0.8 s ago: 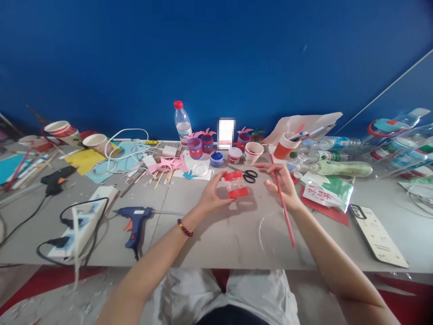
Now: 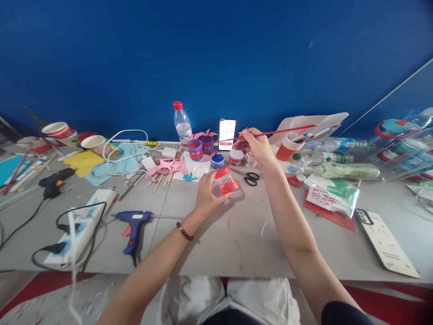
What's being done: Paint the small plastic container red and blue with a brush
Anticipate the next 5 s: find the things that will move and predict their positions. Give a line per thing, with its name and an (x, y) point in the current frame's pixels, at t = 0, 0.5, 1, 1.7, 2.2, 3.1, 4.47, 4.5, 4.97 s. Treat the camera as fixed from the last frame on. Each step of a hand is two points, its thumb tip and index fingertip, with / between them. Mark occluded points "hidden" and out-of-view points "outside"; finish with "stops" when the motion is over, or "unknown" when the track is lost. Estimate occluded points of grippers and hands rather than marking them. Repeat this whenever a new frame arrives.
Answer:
long red paintbrush: (261, 135) (248, 141) (243, 146) stops
right hand: (241, 127)/(241, 136) (228, 143)/(229, 152) (223, 150)/(225, 159) stops

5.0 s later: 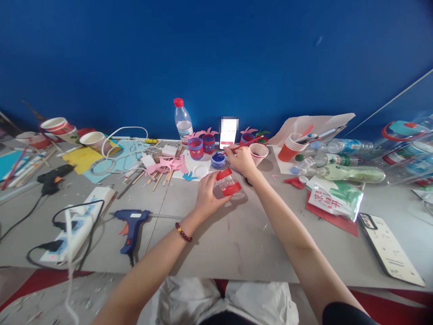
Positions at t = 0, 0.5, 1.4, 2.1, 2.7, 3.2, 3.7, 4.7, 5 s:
small clear plastic container with red bands: (228, 182) (228, 183) (229, 182) (234, 188) stops
long red paintbrush: (242, 146) (241, 144) (273, 159) (293, 188) (287, 187) (294, 185) (291, 187) (298, 185) (287, 189)
left hand: (231, 193)/(221, 172) (231, 193)/(221, 172) (232, 193)/(221, 171) (235, 203)/(230, 177) stops
right hand: (225, 147)/(229, 160) (226, 147)/(228, 159) (263, 149)/(262, 159) (274, 184)/(272, 187) (274, 185)/(271, 188) (277, 182)/(275, 185) (277, 183)/(274, 187) (282, 180)/(279, 184) (273, 185)/(270, 189)

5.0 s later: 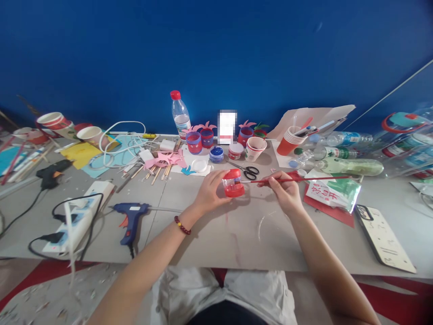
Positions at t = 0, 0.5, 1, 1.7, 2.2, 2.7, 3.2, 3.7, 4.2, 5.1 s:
long red paintbrush: (284, 181) (292, 178) (283, 182) (294, 183) (275, 213) (294, 194) (273, 219) (282, 203) stops
right hand: (270, 177)/(268, 181) (274, 173)/(272, 178) (267, 179)/(265, 182) (271, 177)/(270, 179) (251, 200)/(246, 200) (265, 185)/(263, 186) (249, 201)/(243, 201) (255, 192)/(252, 194) (259, 190)/(257, 190) (257, 191)/(253, 194)

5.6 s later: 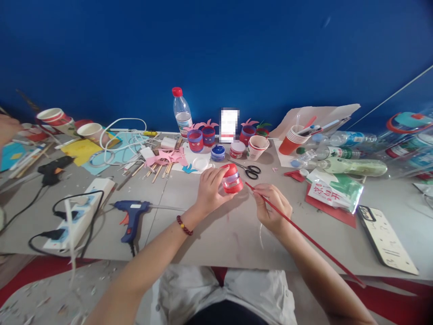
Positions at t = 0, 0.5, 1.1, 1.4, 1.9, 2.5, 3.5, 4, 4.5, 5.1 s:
long red paintbrush: (280, 213) (277, 214) (294, 202) (283, 218) (287, 205) (289, 209) (299, 202) (289, 217) (280, 214) (286, 210)
right hand: (257, 194)/(253, 194) (252, 199)/(246, 200) (269, 187)/(266, 187) (258, 197)/(253, 197) (260, 193)/(256, 194) (264, 192)/(260, 191) (272, 188)/(269, 188) (264, 197)/(260, 197) (255, 199)/(251, 199) (262, 194)/(258, 193)

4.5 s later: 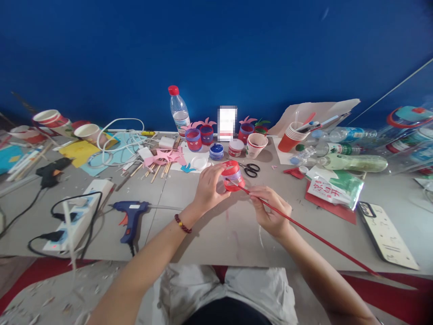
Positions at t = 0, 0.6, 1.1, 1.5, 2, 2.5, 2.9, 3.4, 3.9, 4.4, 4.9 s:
long red paintbrush: (279, 212) (284, 208) (274, 217) (293, 203) (275, 223) (278, 215) (282, 213) (271, 220) (293, 202) (274, 226) (278, 217)
right hand: (253, 197)/(249, 198) (260, 192)/(257, 191) (248, 201)/(242, 201) (266, 188)/(262, 189) (248, 201)/(243, 201) (253, 197)/(248, 198) (258, 194)/(254, 195) (245, 204)/(239, 205) (266, 187)/(263, 189) (250, 202)/(246, 203) (252, 199)/(247, 201)

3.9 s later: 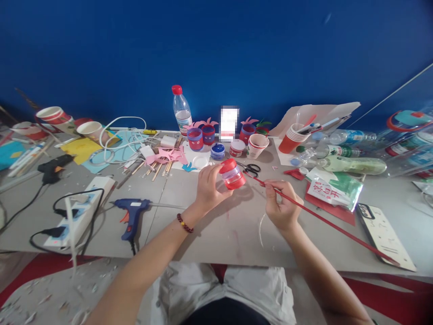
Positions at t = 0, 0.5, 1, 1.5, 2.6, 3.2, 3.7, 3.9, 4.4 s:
long red paintbrush: (294, 201) (274, 225) (279, 216) (304, 191) (254, 116) (240, 120) stops
right hand: (268, 187)/(264, 188) (251, 201)/(247, 202) (253, 199)/(248, 199) (279, 181)/(276, 183) (233, 125)/(237, 131) (223, 132)/(223, 137) stops

